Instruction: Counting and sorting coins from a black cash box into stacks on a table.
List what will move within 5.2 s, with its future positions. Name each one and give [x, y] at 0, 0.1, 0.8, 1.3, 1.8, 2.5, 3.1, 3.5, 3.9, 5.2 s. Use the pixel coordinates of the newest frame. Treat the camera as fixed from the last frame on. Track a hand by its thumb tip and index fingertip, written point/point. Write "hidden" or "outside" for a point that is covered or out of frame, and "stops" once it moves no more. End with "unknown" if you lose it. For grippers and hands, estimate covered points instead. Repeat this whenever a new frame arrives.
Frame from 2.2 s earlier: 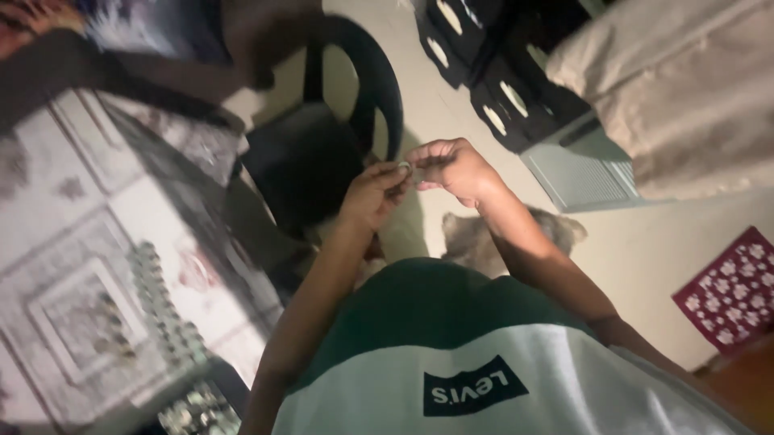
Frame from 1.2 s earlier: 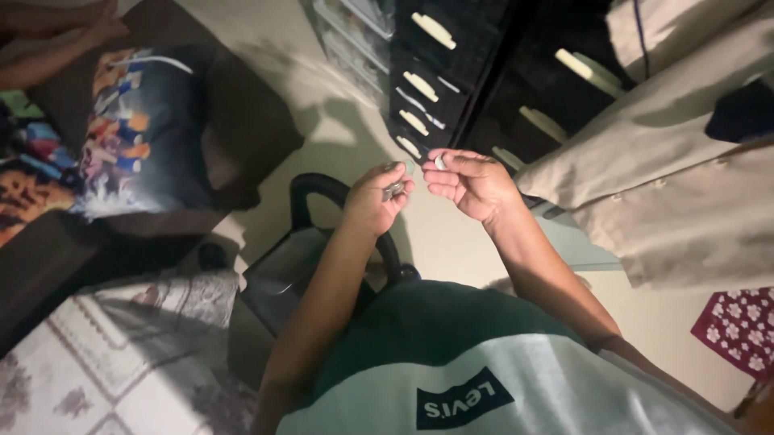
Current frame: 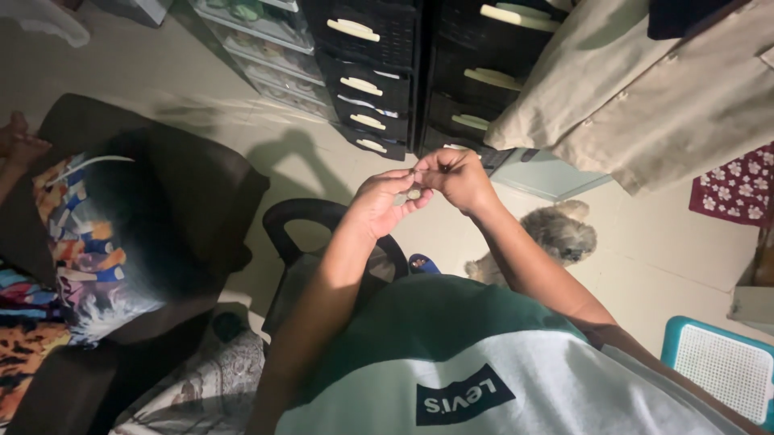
handful of silver coins: [409, 195] [408, 193] [409, 174] [420, 167] [418, 173] [413, 172] [427, 172] stops
left hand: [411, 175]/[420, 174] [412, 175]/[423, 172] [413, 173]/[419, 157] [420, 163]/[431, 150] [419, 167]/[424, 162] [409, 145]/[429, 152] [436, 164]/[437, 155] [427, 163]/[434, 150] [433, 160]/[436, 151] [427, 171]/[436, 151]
right hand: [420, 173]/[419, 170] [425, 169]/[425, 166] [421, 165]/[425, 166] [498, 120]/[454, 128] [430, 162]/[434, 159] [471, 143]/[473, 140] [441, 158]/[445, 159] [479, 136]/[473, 136] [441, 163]/[444, 157] [437, 175]/[438, 166]

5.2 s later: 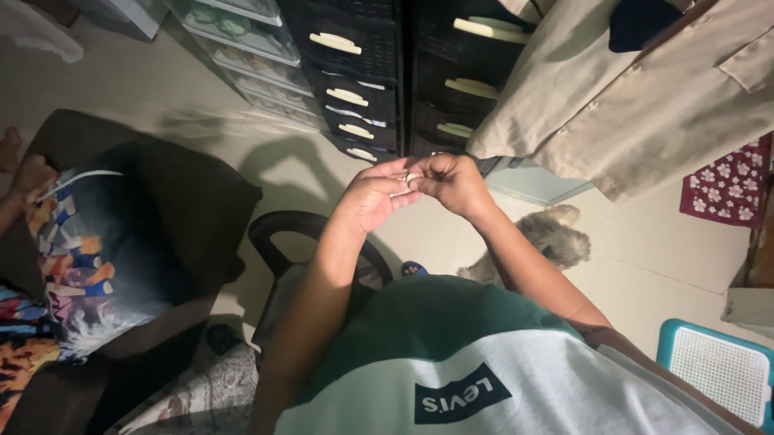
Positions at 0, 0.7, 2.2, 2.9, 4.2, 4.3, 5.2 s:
handful of silver coins: [405, 184] [401, 186] [328, 234] [325, 239] [349, 198] [356, 194] [305, 334]
left hand: [404, 181]/[414, 161] [401, 163]/[410, 168] [331, 224]/[330, 211] [328, 229]/[327, 216] [347, 191]/[346, 177] [353, 186]/[352, 173] [285, 337]/[292, 322]
right hand: [414, 185]/[414, 176] [414, 163]/[415, 163] [420, 219]/[416, 220] [393, 237]/[382, 236] [382, 153]/[377, 156] [388, 147]/[382, 150] [297, 311]/[301, 307]

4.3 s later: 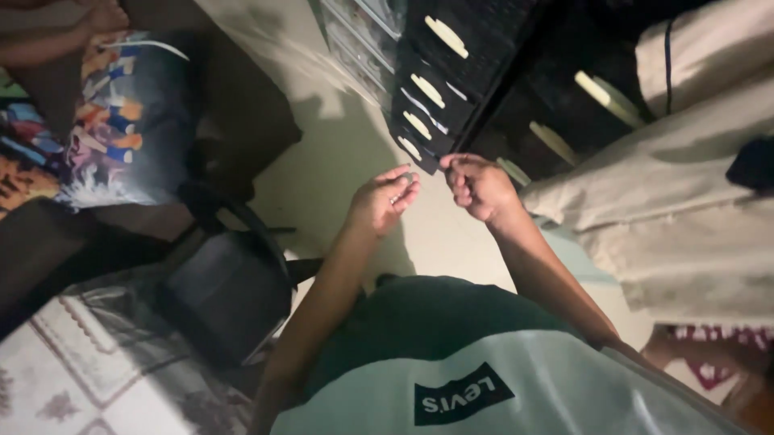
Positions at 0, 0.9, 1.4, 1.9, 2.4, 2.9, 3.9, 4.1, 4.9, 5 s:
handful of silver coins: [402, 190] [295, 296] outside outside outside outside outside outside outside outside
left hand: [403, 182]/[407, 168] [276, 290]/[288, 279] outside outside outside outside outside outside outside outside
right hand: [457, 163]/[449, 162] [299, 272]/[303, 269] outside outside outside outside outside outside outside outside

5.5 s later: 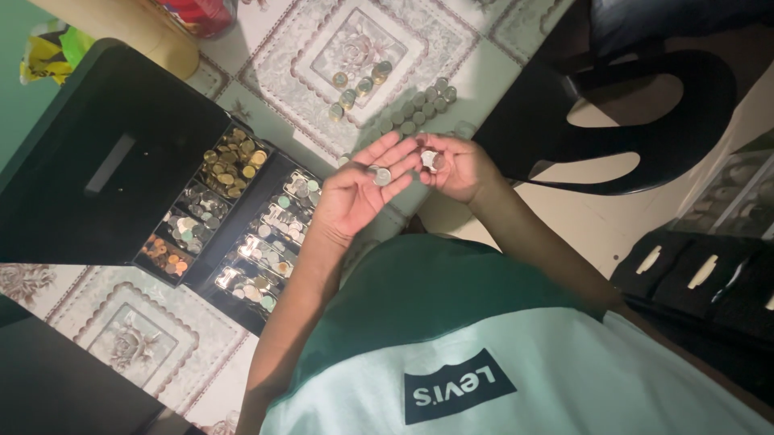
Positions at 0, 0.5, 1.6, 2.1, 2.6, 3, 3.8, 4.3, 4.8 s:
handful of silver coins: [382, 175] [385, 175] [437, 165] [414, 169] [346, 192] [312, 232] [272, 271] [263, 321] [268, 299]
left hand: [368, 168]/[396, 136] [344, 143]/[388, 130] [380, 163]/[387, 157] [419, 185]/[404, 166] [334, 193]/[338, 191] [297, 234]/[295, 229] [270, 283]/[269, 278] [267, 326]/[253, 323] [272, 308]/[260, 308]
right hand: [435, 136]/[419, 138] [429, 148]/[424, 143] [438, 147]/[418, 133] [438, 127]/[397, 146] [349, 153]/[323, 180] [315, 222]/[307, 222] [265, 259]/[263, 265] [260, 313]/[251, 311] [269, 283]/[260, 286]

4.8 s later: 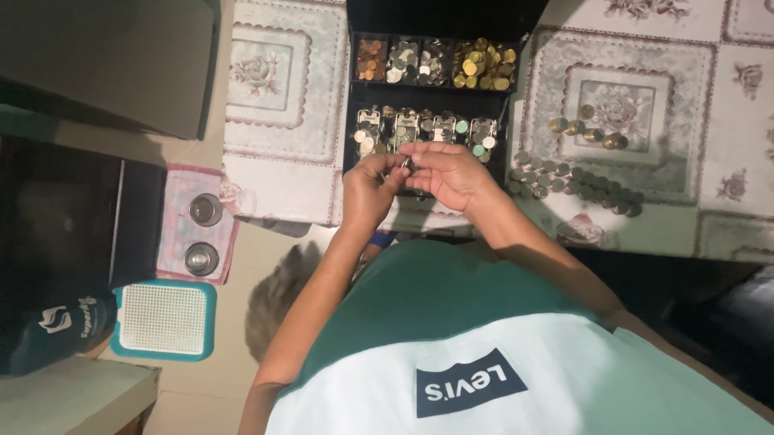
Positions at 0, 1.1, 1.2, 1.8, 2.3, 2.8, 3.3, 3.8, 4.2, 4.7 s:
handful of silver coins: [406, 164] [416, 144] [414, 144] [416, 142] [413, 142] [416, 145] [420, 150] stops
left hand: [404, 172]/[400, 161] [424, 149]/[421, 126] [420, 149]/[419, 129] [413, 149]/[409, 132] [413, 147]/[408, 130] [411, 148]/[406, 134] [409, 153]/[406, 138] [412, 154]/[408, 141] [431, 164]/[414, 140] [425, 162]/[416, 137]
right hand: [420, 157]/[408, 150] [423, 141]/[412, 136] [423, 141]/[412, 134] [425, 133]/[408, 127] [424, 138]/[407, 127] [425, 141]/[406, 129] [434, 146]/[410, 135] [434, 143]/[414, 138] [446, 131]/[415, 133] [440, 146]/[416, 133]

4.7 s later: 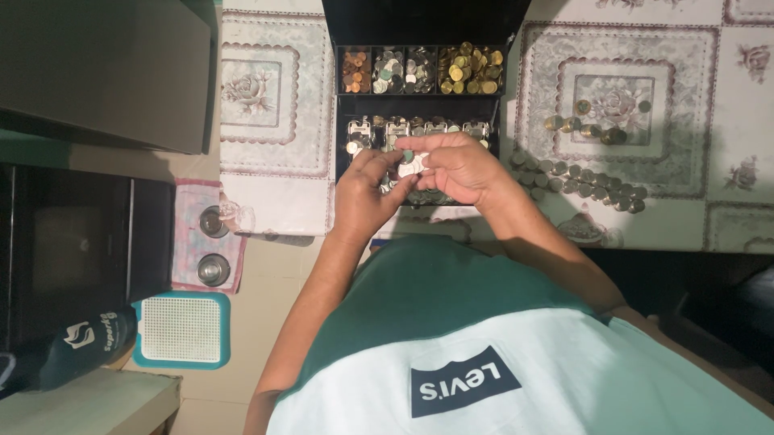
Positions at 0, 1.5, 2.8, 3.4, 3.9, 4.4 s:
handful of silver coins: [411, 163] [413, 155] [382, 162] [381, 167] [382, 171] [392, 162]
left hand: [410, 178]/[400, 153] [410, 169]/[404, 144] [359, 135]/[384, 133] [378, 149]/[394, 127] [378, 151]/[390, 136] [382, 141]/[407, 123]
right hand: [425, 159]/[402, 147] [428, 140]/[412, 140] [436, 137]/[424, 128] [439, 137]/[428, 125] [437, 147]/[434, 142] [415, 159]/[416, 151]

